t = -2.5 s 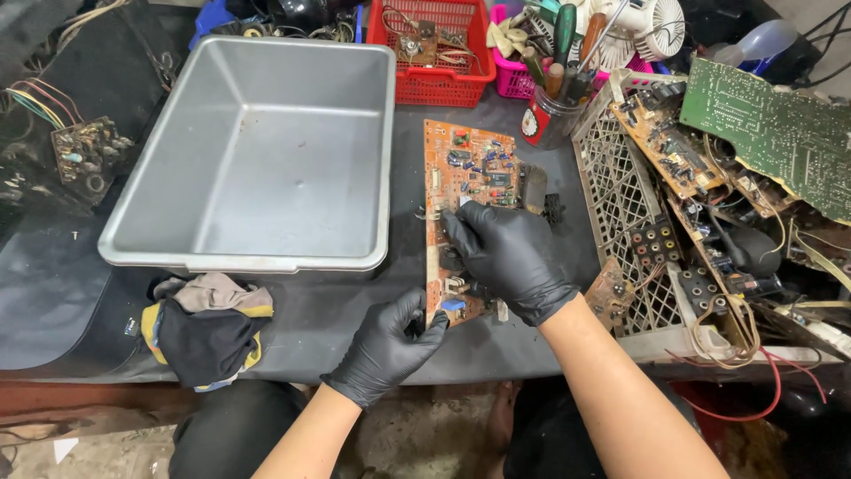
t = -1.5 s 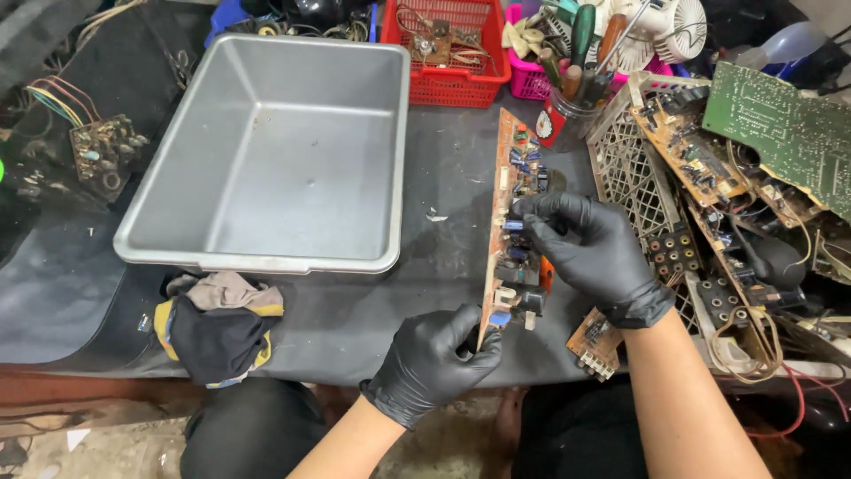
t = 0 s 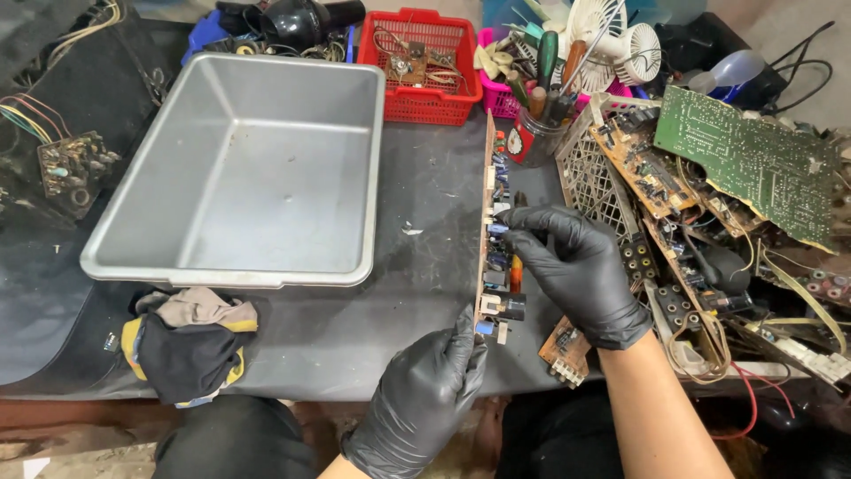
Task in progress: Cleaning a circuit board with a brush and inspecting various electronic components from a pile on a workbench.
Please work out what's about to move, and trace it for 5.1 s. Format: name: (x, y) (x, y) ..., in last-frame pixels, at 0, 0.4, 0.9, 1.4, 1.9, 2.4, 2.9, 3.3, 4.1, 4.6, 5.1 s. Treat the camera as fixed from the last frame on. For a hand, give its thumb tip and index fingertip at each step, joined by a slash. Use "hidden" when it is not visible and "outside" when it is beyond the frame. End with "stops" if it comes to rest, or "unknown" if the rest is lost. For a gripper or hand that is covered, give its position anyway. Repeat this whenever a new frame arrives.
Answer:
broken brown and green circuit board: (495, 229) (473, 230) (454, 222) (439, 227) (457, 243) (446, 251) stops
orange-handled brush: (516, 255) (516, 255) (507, 248) (552, 177) (557, 183) (541, 215) (485, 259) (491, 261) (512, 273) (546, 240) (533, 231)
left hand: (473, 352)/(472, 304) (441, 344)/(443, 297) (413, 329)/(407, 286) (403, 317)/(391, 275) (421, 320)/(421, 290) (413, 315)/(403, 308) (414, 319)/(414, 323) (412, 318)/(414, 328) (406, 318)/(407, 312) (398, 315)/(401, 311) (399, 315)/(401, 313)
right hand: (509, 239)/(510, 223) (491, 238)/(492, 214) (483, 254)/(512, 271) (553, 206)/(546, 192) (553, 218)/(552, 191) (521, 222)/(523, 201) (479, 255)/(474, 254) (488, 253)/(477, 253) (507, 259)/(501, 275) (540, 223)/(534, 233) (523, 222)/(520, 212)

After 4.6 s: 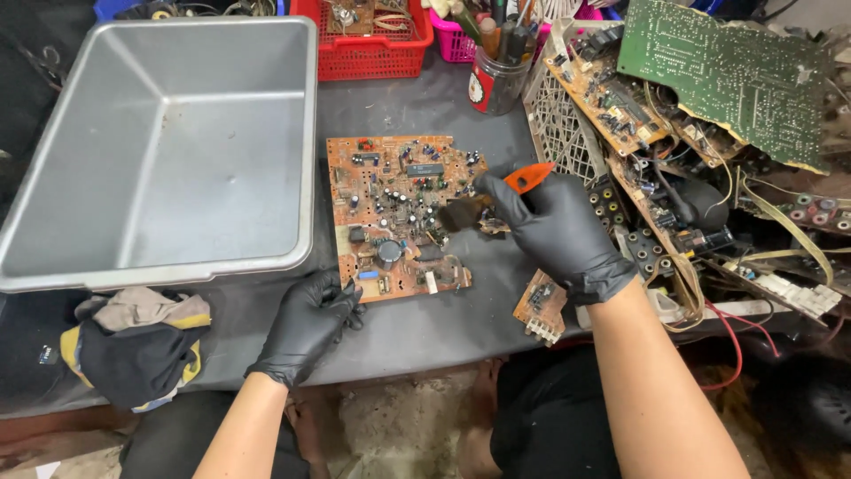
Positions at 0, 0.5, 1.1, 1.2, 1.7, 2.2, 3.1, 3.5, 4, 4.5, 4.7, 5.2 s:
orange-handled brush: (493, 196) (482, 186) (490, 164) (496, 145) (482, 136) (468, 133) (505, 138) (475, 167) (502, 191) (496, 190) (496, 192) (485, 174)
right hand: (487, 177)/(485, 189) (474, 177)/(472, 167) (488, 150)/(487, 157) (494, 137)/(491, 138) (484, 125)/(488, 136) (471, 113)/(472, 127) (511, 118)/(513, 136) (467, 157)/(469, 155) (492, 187)/(492, 185) (490, 184)/(488, 178) (497, 187)/(495, 181) (482, 166)/(479, 163)

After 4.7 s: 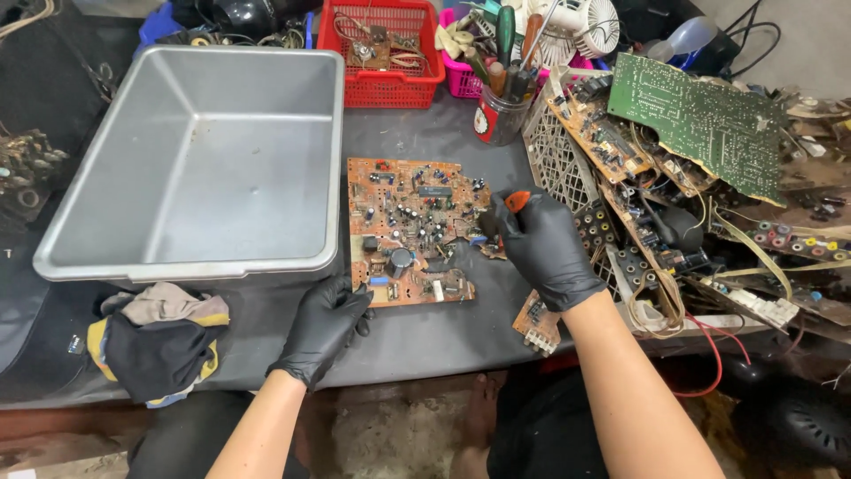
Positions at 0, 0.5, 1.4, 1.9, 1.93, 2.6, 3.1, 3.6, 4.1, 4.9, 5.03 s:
broken brown and green circuit board: (414, 230) (414, 231) (421, 229) (426, 234) (426, 233) (435, 244) (438, 274) (428, 281) (414, 242) (438, 210) (448, 200)
orange-handled brush: (503, 212) (496, 194) (522, 182) (524, 186) (525, 185) (537, 194) (553, 206) stops
left hand: (368, 293)/(370, 285) (373, 293)/(375, 290) (383, 295)/(384, 293) (394, 304)/(391, 303) (394, 305)/(388, 305) (404, 299)/(404, 284) (386, 321)/(398, 287) (398, 353)/(399, 332) (417, 331)/(399, 338) (441, 295)/(433, 294) (453, 308)/(441, 314)
right hand: (503, 207)/(502, 202) (492, 188)/(489, 185) (515, 185)/(519, 162) (516, 193)/(509, 177) (516, 195)/(507, 179) (525, 183)/(505, 165) (515, 190)/(493, 176) (505, 192)/(491, 185) (497, 196)/(489, 182) (453, 217)/(454, 219) (438, 226)/(454, 206)

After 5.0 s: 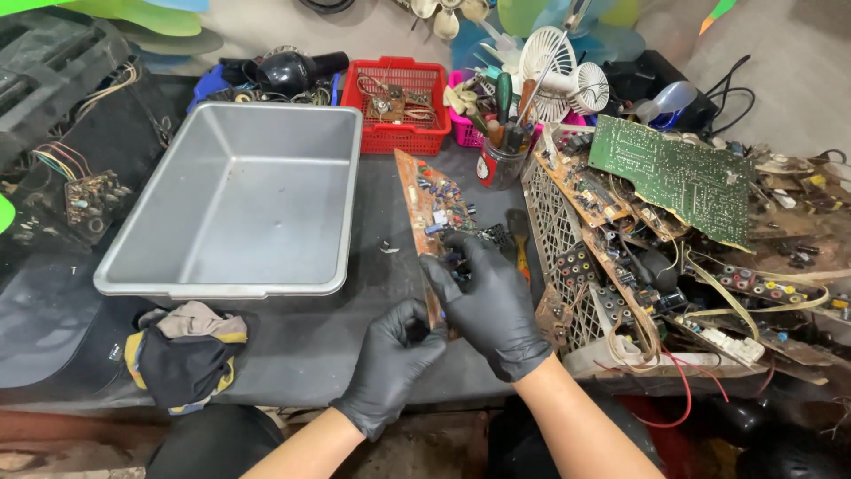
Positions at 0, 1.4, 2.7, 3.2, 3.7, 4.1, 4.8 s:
broken brown and green circuit board: (441, 237) (467, 212) (443, 242) (437, 255) (431, 258) (436, 269) (429, 266)
orange-handled brush: (521, 247) hidden hidden (525, 247) (516, 237) (473, 211) (441, 283)
left hand: (445, 332)/(433, 336) (441, 298)/(453, 281) (448, 294)/(426, 280) (436, 307)/(416, 291) (415, 307)/(402, 288) (408, 310)/(397, 286) (392, 300)/(392, 285)
right hand: (431, 259)/(447, 242) (527, 253)/(522, 227) (511, 268)/(504, 269) (504, 271)/(518, 278) (520, 263)/(521, 246) (485, 235)/(487, 222) (460, 264)/(464, 255)

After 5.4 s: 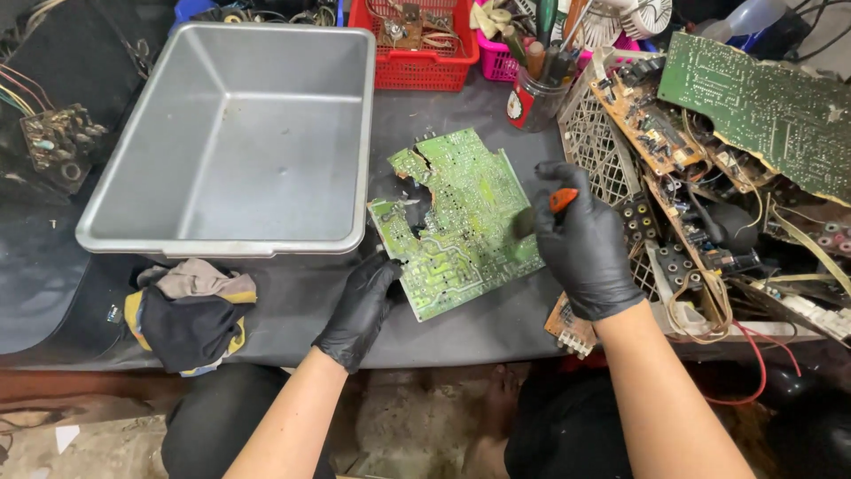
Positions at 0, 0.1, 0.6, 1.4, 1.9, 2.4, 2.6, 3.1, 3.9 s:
orange-handled brush: (544, 213) (538, 208) (498, 215) (484, 214) (447, 200) (424, 211) (477, 199) (511, 262) (552, 214)
left hand: (408, 263)/(410, 250) (409, 256)/(408, 245) (399, 265)/(405, 256) (401, 271)/(406, 270) (399, 271)/(402, 268) (399, 270)/(405, 264) (399, 269)/(401, 258) (407, 266)/(403, 252) (432, 289)/(419, 265)
right hand: (542, 198)/(544, 176) (533, 200)/(538, 177) (500, 197)/(513, 177) (489, 189)/(498, 170) (459, 178)/(462, 157) (431, 184)/(435, 157) (469, 175)/(483, 160) (515, 232)/(515, 207) (551, 210)/(559, 183)

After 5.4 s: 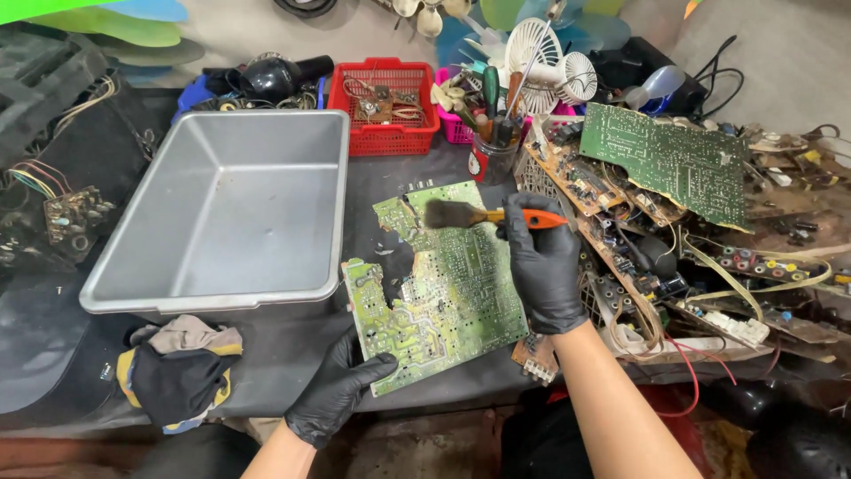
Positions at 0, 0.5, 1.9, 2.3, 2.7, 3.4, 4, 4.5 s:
broken brown and green circuit board: (439, 286) (436, 283) (424, 274) (425, 275) (420, 276) (425, 280) stops
orange-handled brush: (495, 216) (501, 206) (452, 310) (435, 321) (419, 324) (415, 296) (412, 277) (411, 296)
left hand: (396, 363)/(394, 320) (394, 360)/(392, 320) (377, 299)/(365, 285) (371, 293)/(366, 282) (363, 286)/(363, 277) (356, 296)/(364, 290) (357, 294)/(373, 282) (357, 292)/(372, 276)
right hand: (511, 210)/(509, 202) (522, 202)/(522, 198) (455, 307)/(440, 301) (440, 319)/(423, 314) (423, 320)/(408, 315) (422, 304)/(407, 298) (414, 281)/(405, 274) (419, 302)/(402, 291)

